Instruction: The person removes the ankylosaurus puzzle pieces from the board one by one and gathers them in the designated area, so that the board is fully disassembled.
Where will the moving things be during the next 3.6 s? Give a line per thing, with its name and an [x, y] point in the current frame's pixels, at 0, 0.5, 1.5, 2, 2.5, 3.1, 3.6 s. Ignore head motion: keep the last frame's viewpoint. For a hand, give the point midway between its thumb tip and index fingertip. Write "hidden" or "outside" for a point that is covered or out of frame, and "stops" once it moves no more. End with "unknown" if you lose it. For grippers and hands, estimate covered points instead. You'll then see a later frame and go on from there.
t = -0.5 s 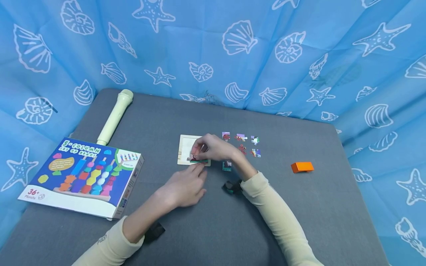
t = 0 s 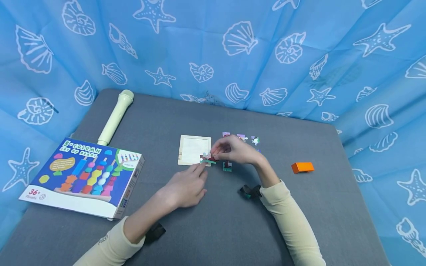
red and green puzzle edge piece: [211, 160] [234, 163] [243, 169] stops
teal and red puzzle corner piece: [204, 159] [204, 159] [204, 159] [205, 159] [204, 158] [218, 156] [253, 163]
right hand: [218, 156] [243, 161] [237, 161] [215, 158] [210, 156] [224, 152] [259, 159]

